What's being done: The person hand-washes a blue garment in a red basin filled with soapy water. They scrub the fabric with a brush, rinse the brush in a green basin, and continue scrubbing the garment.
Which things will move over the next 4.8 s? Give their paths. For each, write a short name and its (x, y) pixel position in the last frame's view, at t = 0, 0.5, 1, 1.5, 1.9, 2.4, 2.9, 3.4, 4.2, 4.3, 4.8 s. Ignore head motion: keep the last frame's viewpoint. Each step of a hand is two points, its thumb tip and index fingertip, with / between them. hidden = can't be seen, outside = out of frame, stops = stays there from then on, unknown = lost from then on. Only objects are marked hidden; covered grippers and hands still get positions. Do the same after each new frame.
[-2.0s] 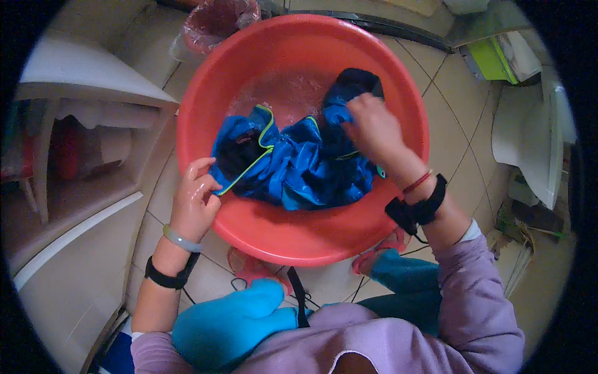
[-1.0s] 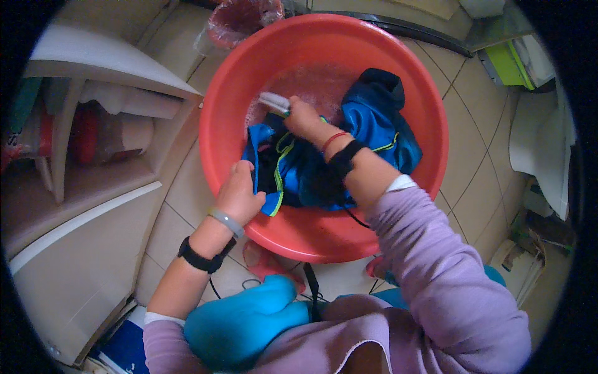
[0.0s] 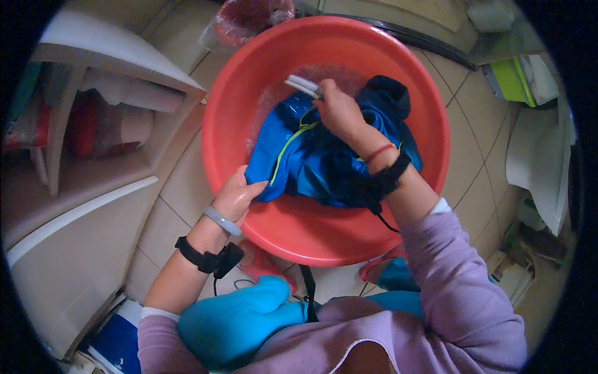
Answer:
blue jacket with neon green trim: (322, 154) (333, 137) (332, 151) (335, 158) (333, 163) (330, 161) (334, 171) (334, 173) (335, 161) stops
white scrub brush with green handle: (306, 88) (281, 154) (329, 82) (289, 125) (287, 134) (297, 105) (282, 148) (285, 160) (323, 88) (320, 86) (275, 127)
left hand: (268, 183)/(273, 166) (280, 191)/(282, 172) (292, 183)/(293, 174) (290, 185)/(295, 179) (298, 195)/(304, 191) (276, 201)/(285, 181) (306, 204)/(313, 196) (304, 206)/(309, 192) (277, 165)/(286, 161) (275, 160)/(287, 161) (282, 173)/(291, 175)
right hand: (315, 103)/(321, 93) (296, 168)/(302, 155) (335, 93)/(335, 83) (303, 129)/(303, 125) (301, 134)/(294, 124) (308, 118)/(311, 103) (295, 151)/(289, 143) (307, 163)/(294, 154) (326, 104)/(330, 96) (323, 98)/(326, 92) (291, 127)/(282, 121)

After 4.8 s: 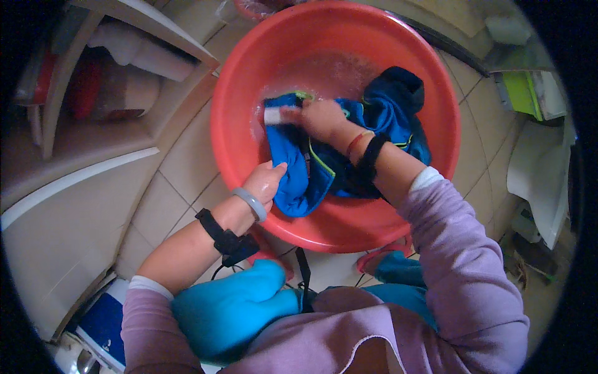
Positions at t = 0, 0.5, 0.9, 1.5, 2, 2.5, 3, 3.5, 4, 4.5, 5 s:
blue jacket with neon green trim: (336, 154) (336, 153) (339, 156) (338, 154) (350, 133) (355, 131) (354, 126) (353, 129) (350, 145) (350, 144) (350, 149)
white scrub brush with green handle: (281, 116) (281, 118) (282, 137) (280, 111) (290, 114) (288, 139) (285, 142) (290, 150) (299, 162) (305, 143) (335, 80)
left hand: (286, 161)/(295, 165) (284, 168)/(291, 164) (287, 168)/(293, 160) (289, 175)/(296, 164) (303, 188)/(308, 183) (308, 190)/(308, 187) (308, 203)/(305, 200) (306, 205)/(301, 203) (306, 175)/(309, 160) (293, 174)/(296, 145) (283, 173)/(298, 151)
right hand: (297, 117)/(288, 110) (299, 122)/(284, 113) (302, 138)/(287, 131) (300, 121)/(284, 110) (307, 127)/(300, 114) (310, 148)/(297, 139) (307, 145)/(303, 144) (314, 157)/(301, 147) (322, 179)/(310, 158) (327, 168)/(319, 144) (348, 104)/(346, 91)

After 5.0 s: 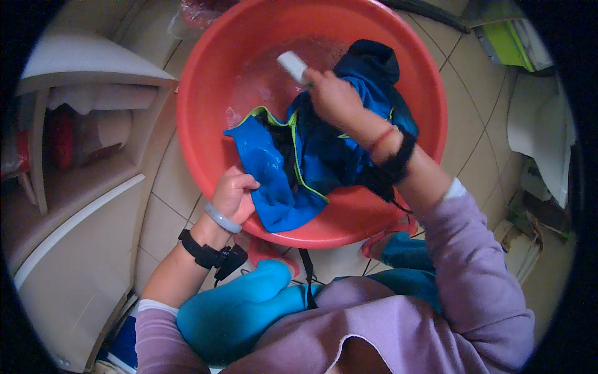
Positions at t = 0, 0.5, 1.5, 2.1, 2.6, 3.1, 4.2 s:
blue jacket with neon green trim: (322, 140) (322, 133) (324, 133) (327, 128) (326, 133) (319, 141) (327, 128)
white scrub brush with green handle: (296, 69) (268, 166) (264, 157) (262, 148) (281, 161) (299, 152) (254, 151)
left hand: (256, 181)/(269, 154) (259, 162)/(268, 151) (271, 188)/(278, 161) (267, 189)/(279, 180) (277, 198)/(290, 189) (271, 159)/(276, 153) (281, 194)/(272, 194)
right hand: (315, 92)/(310, 78) (291, 177)/(273, 157) (295, 171)/(280, 157) (283, 153)/(275, 144) (306, 170)/(296, 158) (328, 168)/(313, 150) (280, 161)/(262, 151)

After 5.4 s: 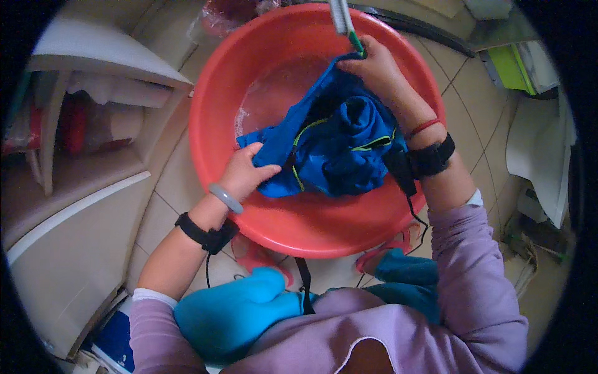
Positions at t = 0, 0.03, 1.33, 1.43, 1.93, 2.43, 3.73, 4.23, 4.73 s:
blue jacket with neon green trim: (327, 138) (327, 137) (337, 139) (330, 131) (332, 122) (335, 120) (327, 128) (329, 135) (331, 137)
white scrub brush with green handle: (345, 22) (341, 25) (314, 110) (279, 139) (266, 149) (275, 129) (273, 154) (300, 86) (320, 95)
left hand: (280, 161)/(273, 142) (275, 155)/(272, 141) (269, 159)/(272, 162) (262, 158)/(265, 159) (252, 156)/(257, 159) (263, 162)/(268, 155) (261, 155)/(266, 139) (267, 158)/(271, 148) (291, 174)/(283, 145)
right hand: (336, 67)/(343, 51) (340, 68)/(347, 51) (331, 124)/(325, 118) (311, 151)/(300, 146) (293, 149)/(287, 147) (298, 132)/(293, 130) (303, 164)/(294, 160) (322, 102)/(316, 94) (340, 111)/(339, 99)

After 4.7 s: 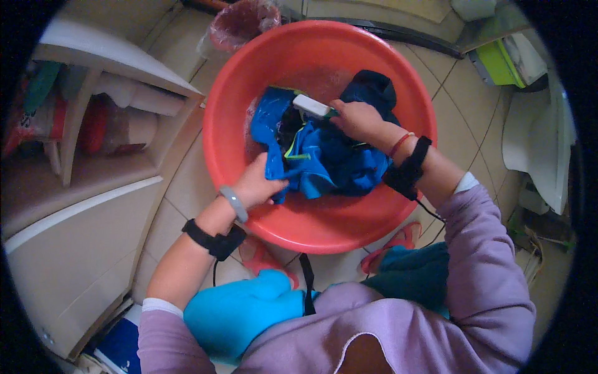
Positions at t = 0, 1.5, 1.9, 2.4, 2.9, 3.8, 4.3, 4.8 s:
blue jacket with neon green trim: (325, 145) (328, 143) (362, 146) (361, 149) (370, 146) (332, 145) (333, 146) (339, 137)
white scrub brush with green handle: (315, 108) (343, 107) (338, 63) (328, 72) (338, 50) (295, 86) (285, 93) (322, 162)
left hand: (291, 181)/(283, 155) (255, 101)/(259, 102) (318, 99)/(345, 101) (313, 135)/(304, 114) (348, 145)/(329, 117) (278, 151)/(290, 145) (296, 156)/(310, 146) (318, 163)/(313, 149)
right hand: (334, 121)/(333, 109) (366, 125)/(368, 118) (358, 104)/(344, 87) (352, 125)/(347, 109) (365, 109)/(362, 98) (321, 100)/(315, 86) (315, 99)/(296, 94) (360, 158)/(336, 153)

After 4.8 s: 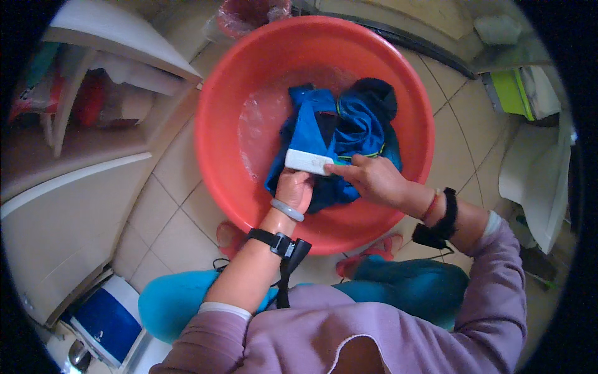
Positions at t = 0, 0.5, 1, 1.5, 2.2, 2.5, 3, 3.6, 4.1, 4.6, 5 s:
blue jacket with neon green trim: (335, 140) (338, 143) (339, 142) (339, 141) (342, 145) (339, 143) (335, 152) (338, 154) (335, 145) (335, 142) (327, 154)
white scrub brush with green handle: (312, 164) (309, 155) (310, 150) (297, 152) (316, 164) (289, 148) (315, 117) (308, 125) (302, 155) (301, 153) (325, 107)
left hand: (308, 163)/(305, 148) (314, 165)/(313, 144) (314, 167)/(312, 137) (307, 169)/(305, 143) (306, 169)/(305, 144) (309, 170)/(308, 147) (310, 165)/(309, 142) (306, 158)/(307, 146) (307, 164)/(309, 152) (305, 165)/(310, 154) (287, 154)/(290, 144)
right hand: (351, 167)/(327, 158) (344, 172)/(326, 157) (343, 169)/(325, 154) (332, 172)/(315, 158) (346, 179)/(327, 164) (325, 169)/(306, 152) (339, 134)/(330, 118) (334, 147)/(320, 135) (333, 160)/(319, 152) (336, 158)/(323, 149) (341, 123)/(335, 112)

